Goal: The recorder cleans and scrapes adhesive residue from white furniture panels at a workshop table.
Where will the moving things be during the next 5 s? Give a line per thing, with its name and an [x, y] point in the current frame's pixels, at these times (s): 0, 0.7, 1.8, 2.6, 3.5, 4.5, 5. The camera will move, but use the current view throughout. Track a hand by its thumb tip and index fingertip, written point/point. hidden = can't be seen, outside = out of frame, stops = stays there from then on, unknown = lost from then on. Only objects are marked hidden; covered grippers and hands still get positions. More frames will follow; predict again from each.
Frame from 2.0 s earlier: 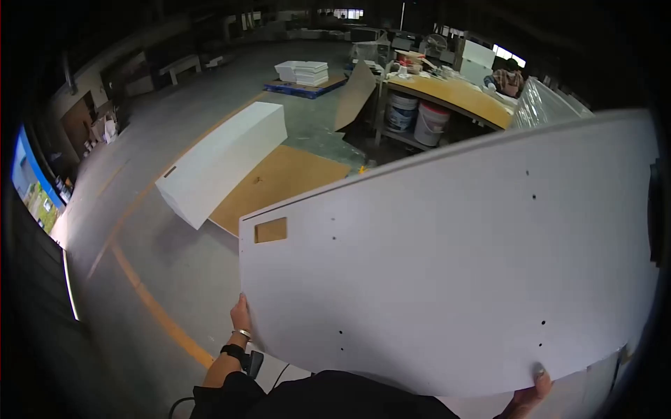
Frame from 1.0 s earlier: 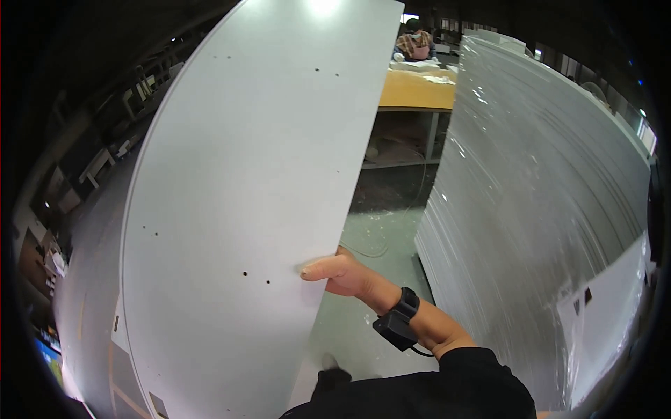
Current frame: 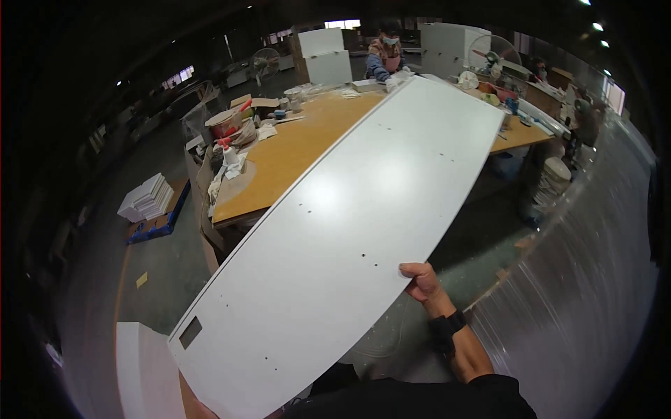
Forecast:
white furniture panel with rectangular cutout: [341, 230] [367, 207] [365, 120] [420, 126] [415, 154] [425, 166] [425, 166]
left hand: [181, 366]/[196, 361] [235, 238]/[234, 252] [310, 109]/[303, 104] [325, 90]/[314, 95] [340, 135]/[330, 139] [356, 135]/[349, 136] [405, 143]/[398, 137]
right hand: [400, 264]/[394, 258] [447, 209]/[442, 206] [454, 124]/[452, 125] [495, 124]/[494, 128] [492, 138]/[493, 145] [491, 144]/[490, 135] [478, 126]/[479, 127]

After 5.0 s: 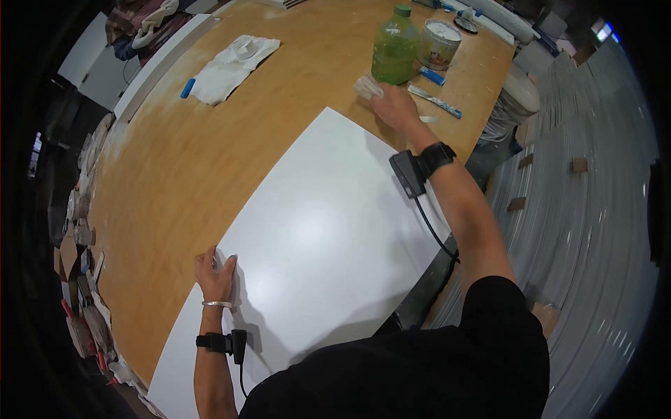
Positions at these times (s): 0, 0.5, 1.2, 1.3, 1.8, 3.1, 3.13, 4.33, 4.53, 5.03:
beige wiping cloth: [370, 91] [382, 155] [391, 176] [472, 179] [350, 244] [445, 151] [431, 144] [403, 134] stops
blue-handled putty scraper: [435, 101] [435, 101] [435, 101] [435, 101] [435, 101] [435, 101] [435, 101] [465, 222] stops
left hand: [232, 261]/[214, 247] [228, 252]/[209, 239] [215, 248]/[201, 237] [216, 245]/[202, 234] [214, 243]/[201, 233] [212, 248]/[201, 236] [213, 247]/[203, 235] [261, 189]/[240, 176] stops
right hand: [369, 107]/[371, 101] [379, 174]/[386, 165] [396, 190]/[390, 179] [471, 191]/[472, 184] [349, 254]/[345, 237] [438, 158]/[447, 140] [425, 153]/[431, 134] [464, 239]/[467, 217] [455, 238]/[459, 218] [457, 233]/[462, 215]

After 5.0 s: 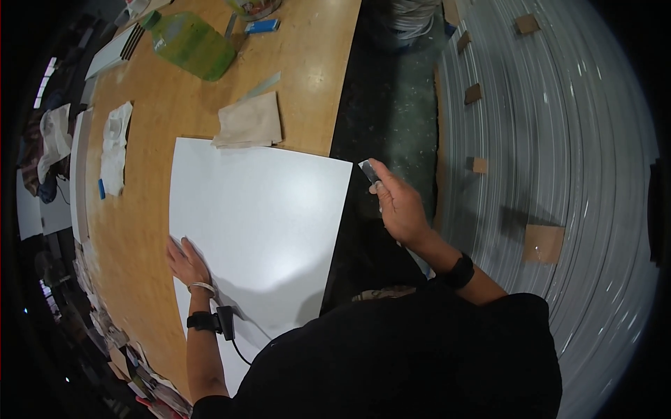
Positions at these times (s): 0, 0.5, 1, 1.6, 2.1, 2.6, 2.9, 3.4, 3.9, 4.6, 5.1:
beige wiping cloth: [248, 122] [248, 122] [248, 122] [248, 122] [248, 122] [248, 122] [248, 122] [248, 122] [197, 128] [245, 328] [284, 398]
blue-handled putty scraper: [372, 176] [373, 176] [359, 179] [365, 169] [363, 158] [370, 156] [406, 154] [284, 70] [293, 50] stops
left hand: [184, 240]/[168, 237] [184, 240]/[168, 237] [184, 242]/[168, 239] [184, 241]/[167, 238] [185, 242]/[168, 240] [185, 241]/[168, 239] [185, 241]/[168, 240] [197, 243]/[177, 241] [203, 225]/[184, 226] [239, 345]/[223, 341] [274, 403]/[272, 410]
right hand: [372, 191]/[374, 163] [376, 189]/[373, 167] [366, 196]/[359, 168] [375, 189]/[368, 159] [379, 179]/[367, 156] [371, 181]/[366, 143] [394, 166]/[391, 147] [289, 90]/[276, 61] [213, 129]/[202, 120] [211, 200]/[194, 174] [308, 391]/[282, 399]

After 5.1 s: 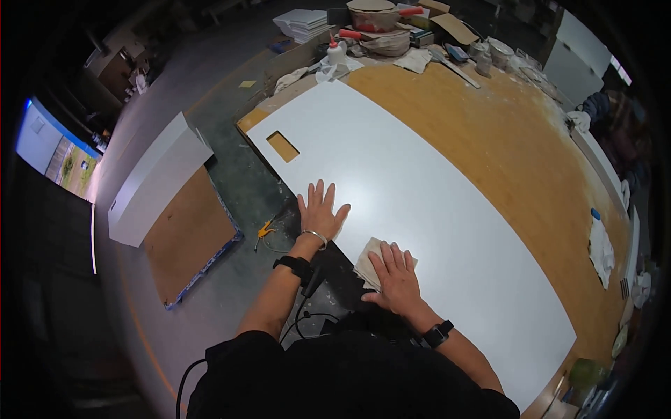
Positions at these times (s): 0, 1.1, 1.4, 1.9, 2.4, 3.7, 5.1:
white furniture panel with rectangular cutout: [430, 225] [430, 225] [430, 225] [430, 225] [430, 225] [424, 272] [427, 223]
beige wiping cloth: [377, 262] [285, 150] [314, 180] [247, 136] [372, 235] [494, 223] [257, 151]
left hand: [348, 208]/[331, 186] [330, 255]/[336, 251] [278, 190]/[283, 187] [277, 204]/[284, 202] [264, 150]/[267, 143] [273, 145]/[266, 139] [287, 223]/[302, 201]
right hand: [366, 296]/[374, 255] [298, 165]/[294, 147] [326, 198]/[313, 178] [256, 142]/[248, 131] [376, 242]/[384, 229] [481, 229]/[492, 219] [271, 160]/[257, 150]

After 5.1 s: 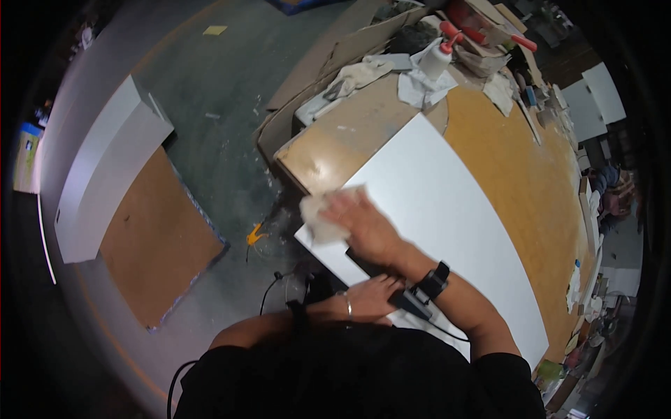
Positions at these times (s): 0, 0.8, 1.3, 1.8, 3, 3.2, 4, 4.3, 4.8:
white furniture panel with rectangular cutout: [456, 251] [439, 257] [442, 252] [444, 245] [450, 254] [455, 252] [463, 284] [521, 336] [567, 365]
beige wiping cloth: [328, 215] [353, 182] [351, 184] [349, 186] [346, 236] [364, 210] [489, 375] [515, 414] [503, 383]
left hand: [390, 322]/[404, 295] [319, 230]/[323, 217] [306, 229]/[318, 217] [303, 225]/[319, 219] [278, 220]/[319, 215] [276, 223]/[315, 217] [438, 342]/[461, 336] [516, 361]/[528, 356] [588, 331]/[597, 322]
right hand: [350, 230]/[325, 211] [353, 210]/[350, 178] unknown

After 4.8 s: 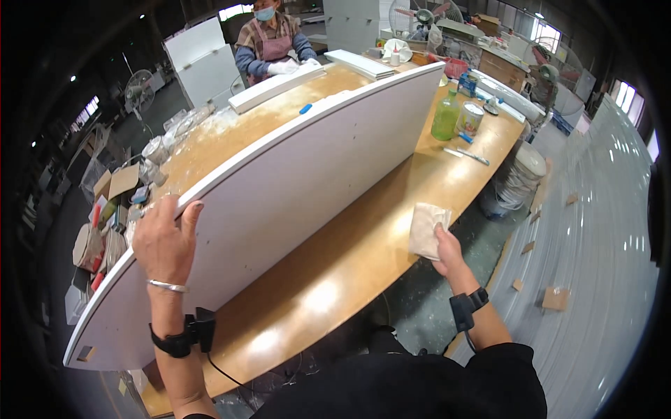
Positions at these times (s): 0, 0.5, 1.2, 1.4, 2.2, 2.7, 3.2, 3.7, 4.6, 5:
white furniture panel with rectangular cutout: [283, 204] [321, 113] [341, 214] [365, 233] [374, 238] stops
beige wiping cloth: [428, 230] [425, 140] [469, 154] [365, 241] [426, 220] [498, 211] [521, 213] [448, 167] stops
blue-handled putty scraper: [473, 156] [473, 156] [473, 156] [473, 156] [473, 156] [473, 156] [473, 156] [473, 156] [454, 148] [425, 142]
left hand: [195, 207]/[172, 202] [184, 163]/[168, 179] [251, 195]/[236, 213] [266, 222]/[251, 236] [252, 226]/[244, 240] [248, 226]/[239, 231] [275, 231]/[257, 220] [322, 201]/[299, 202] [322, 195]/[305, 204] [326, 191]/[306, 200]
right hand: [436, 224]/[425, 220] [424, 143]/[422, 142] [466, 164]/[468, 160] [374, 255]/[363, 248] [422, 237]/[421, 218] [493, 223]/[501, 213] [517, 217]/[514, 222] [449, 179]/[445, 164] [458, 152]/[451, 153] [426, 144]/[421, 148]

